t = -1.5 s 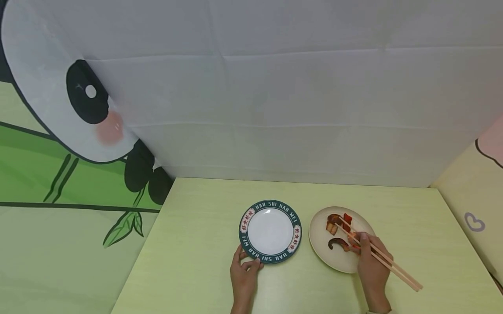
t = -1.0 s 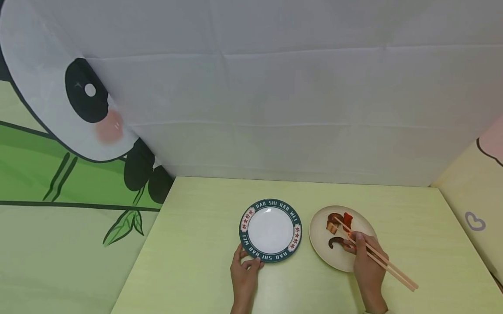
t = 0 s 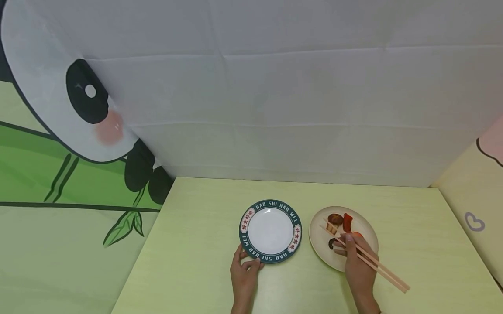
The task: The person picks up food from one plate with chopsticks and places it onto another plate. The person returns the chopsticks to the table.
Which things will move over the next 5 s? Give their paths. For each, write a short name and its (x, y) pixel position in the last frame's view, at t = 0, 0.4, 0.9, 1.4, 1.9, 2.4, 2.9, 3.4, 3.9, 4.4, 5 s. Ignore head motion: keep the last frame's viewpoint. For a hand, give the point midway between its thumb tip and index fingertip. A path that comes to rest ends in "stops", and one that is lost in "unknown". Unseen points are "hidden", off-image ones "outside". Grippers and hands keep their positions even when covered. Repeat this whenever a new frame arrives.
pair of wooden chopsticks: (365, 256) (362, 257) (358, 258) (354, 261) (349, 264) (344, 268) (337, 270) (331, 274) (327, 277) (325, 279) (323, 281)
right hand: (337, 233) (332, 233) (329, 234) (322, 237) (318, 239) (313, 245) (308, 250) (305, 254) (303, 259) (299, 260) (300, 265)

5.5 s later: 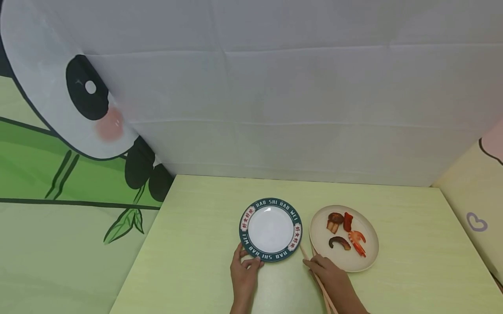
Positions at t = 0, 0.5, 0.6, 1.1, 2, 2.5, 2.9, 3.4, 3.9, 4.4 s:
pair of wooden chopsticks: (320, 281) (318, 281) (318, 281) (317, 282) (314, 282) stops
right hand: (300, 266) (297, 269) (297, 269) (297, 271) (297, 274) (295, 278) stops

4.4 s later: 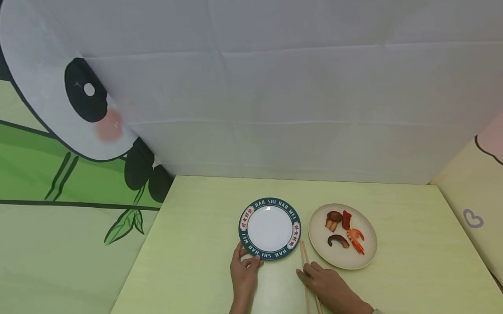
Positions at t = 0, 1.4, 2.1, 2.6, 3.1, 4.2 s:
right hand: (294, 278) (294, 295) stops

